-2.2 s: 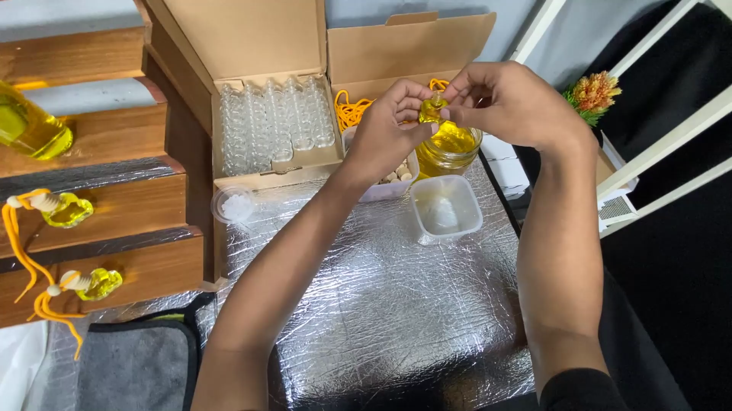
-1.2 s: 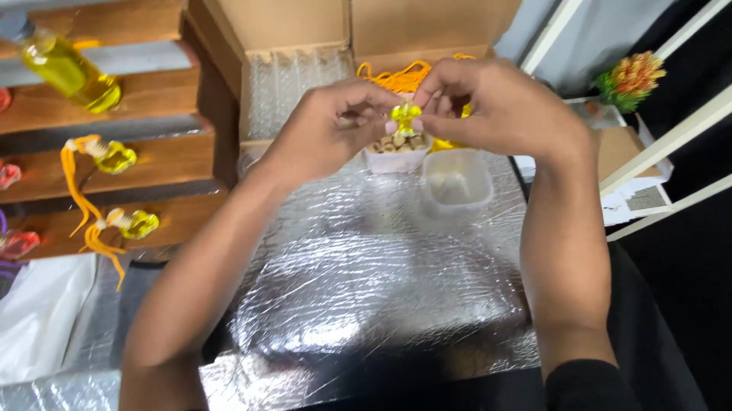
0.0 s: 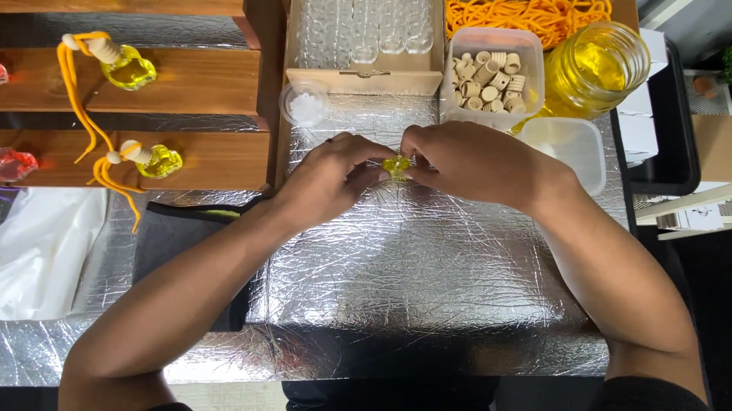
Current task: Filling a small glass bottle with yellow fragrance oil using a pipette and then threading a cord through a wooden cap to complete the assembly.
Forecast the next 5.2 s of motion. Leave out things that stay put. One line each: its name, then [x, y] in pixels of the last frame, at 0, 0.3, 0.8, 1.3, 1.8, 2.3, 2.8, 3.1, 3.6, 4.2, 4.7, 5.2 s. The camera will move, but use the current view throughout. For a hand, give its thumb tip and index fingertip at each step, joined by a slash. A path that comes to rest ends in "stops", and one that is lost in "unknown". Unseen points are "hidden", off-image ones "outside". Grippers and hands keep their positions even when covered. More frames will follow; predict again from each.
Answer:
right hand: [420, 177]/[415, 161] [418, 176]/[418, 162] [421, 177]/[407, 151] [420, 179]/[412, 156] [422, 172]/[413, 156] [332, 94]/[344, 101] [323, 108]/[320, 108] [330, 108]/[320, 113] [302, 102]/[304, 91] [402, 181]/[397, 173] [419, 168]/[410, 165] [410, 162]/[399, 157]

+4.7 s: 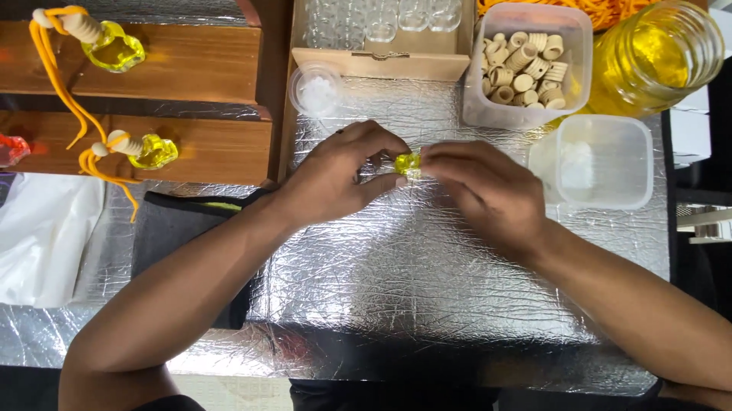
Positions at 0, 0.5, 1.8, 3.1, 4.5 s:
small glass bottle of yellow oil: [407, 163] [405, 165] [407, 163] [420, 183] [426, 210]
tiny clear plastic stopper: [421, 153] [408, 158] hidden [427, 162] [440, 189]
left hand: [399, 179]/[406, 155] [397, 174]/[408, 157] [393, 171]/[402, 156] [400, 175]/[415, 153] [406, 210]/[428, 184]
right hand: [435, 169]/[425, 166] [425, 161]/[413, 156] [410, 179]/[405, 152] [410, 194]/[432, 149] [415, 223]/[440, 184]

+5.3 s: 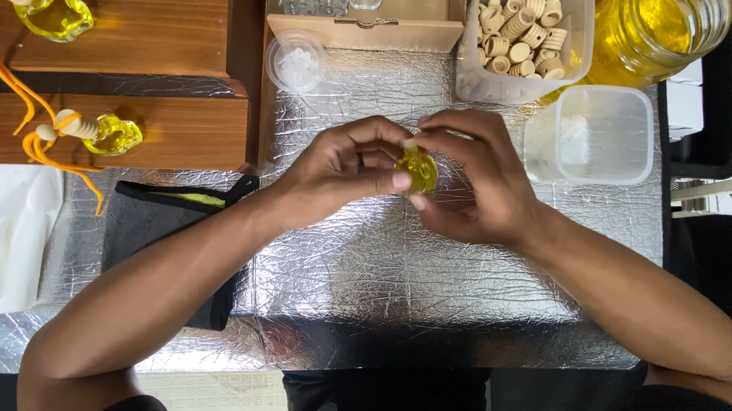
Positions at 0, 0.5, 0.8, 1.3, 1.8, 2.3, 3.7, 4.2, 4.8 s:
small glass bottle of yellow oil: [416, 170] [411, 139] [417, 143] [410, 151] [420, 146] [417, 151] [418, 158] [403, 169] [412, 154]
tiny clear plastic stopper: [409, 144] [405, 157] [402, 165] [397, 171] [408, 148] [419, 125] [427, 132] [399, 146] [417, 140]
left hand: [403, 189]/[412, 159] [402, 170]/[397, 141] [392, 155]/[407, 144] [394, 160]/[404, 149] [401, 173]/[406, 144] [400, 168]/[408, 148] [395, 165]/[391, 143] [405, 191]/[397, 139] [401, 166]/[390, 127]
right hand: [412, 188]/[424, 138] [417, 157]/[427, 117] [453, 137]/[425, 115] [458, 142]/[411, 126] [414, 177]/[443, 128] [414, 173]/[427, 117] [409, 172]/[429, 119] [397, 184]/[404, 143] [410, 187]/[425, 137]

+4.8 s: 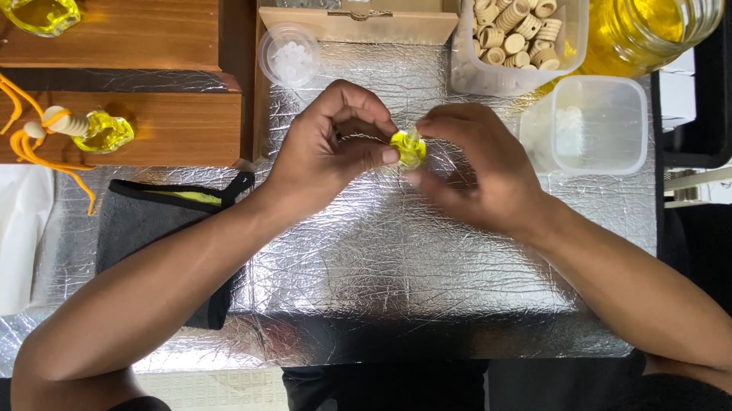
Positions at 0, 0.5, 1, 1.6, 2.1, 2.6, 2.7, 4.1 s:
small glass bottle of yellow oil: [408, 147] [428, 134] [408, 78] [391, 80] stops
left hand: [398, 159]/[386, 120] [382, 151]/[380, 147] [402, 223]/[420, 209] [400, 224]/[425, 207] [400, 223]/[425, 208] [403, 214]/[426, 205] [406, 213]/[425, 205] [383, 142]/[389, 99]
right hand: [407, 180]/[422, 129] [436, 139]/[427, 127] [410, 67]/[400, 66] [399, 65]/[410, 83] [392, 63]/[403, 72] [519, 34]/[519, 19] [564, 48]/[545, 39] [400, 153]/[388, 131]

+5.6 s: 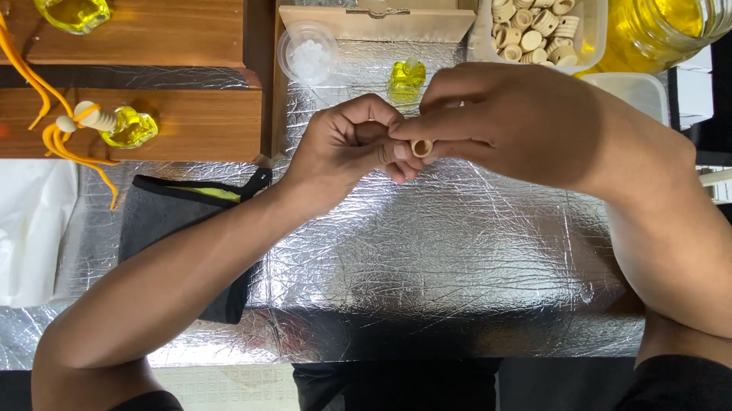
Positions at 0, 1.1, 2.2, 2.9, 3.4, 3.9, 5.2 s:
ribbed wooden cap: [421, 147] [408, 132] [436, 158] [437, 157] [426, 151] [420, 142] [413, 147]
left hand: [407, 155]/[409, 140] [406, 149]/[400, 108] [436, 178]/[447, 159] [436, 169]/[444, 156] [426, 165]/[437, 143] [424, 159]/[427, 138] [412, 163]/[423, 134]
right hand: [435, 146]/[401, 134] [410, 133]/[429, 119] outside outside unknown

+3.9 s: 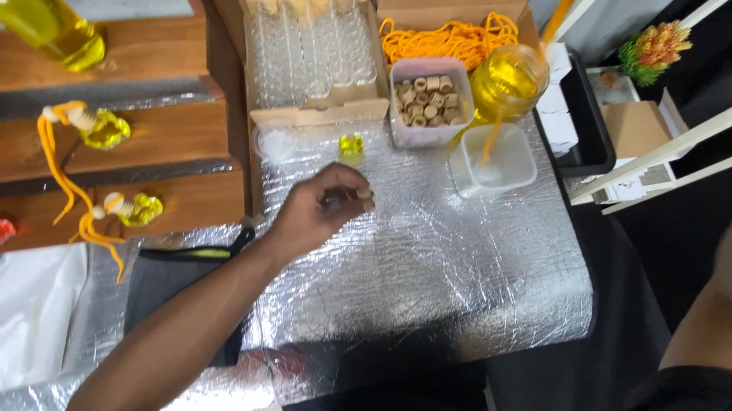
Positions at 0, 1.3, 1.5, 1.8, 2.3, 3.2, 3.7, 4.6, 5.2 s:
ribbed wooden cap: [365, 194] [360, 198] [354, 190] [358, 194] [364, 203] [367, 212] [370, 213] [371, 214] [368, 209]
orange cord: [503, 108] [368, 259] [373, 262] [375, 262] [376, 261] [381, 265] [383, 267] [384, 266] [378, 271]
left hand: [370, 206]/[369, 191] [362, 210]/[366, 188] [356, 199]/[361, 177] [361, 204]/[360, 179] [373, 217]/[363, 194] [376, 218]/[359, 210] [381, 223]/[365, 210] [380, 222]/[365, 211] [378, 218]/[363, 205]
right hand: [451, 54]/[450, 49] [376, 216]/[368, 215] [377, 206]/[368, 196] [385, 204]/[383, 204] [382, 201]/[381, 204] [377, 213]/[374, 206] [380, 206]/[377, 204] stops

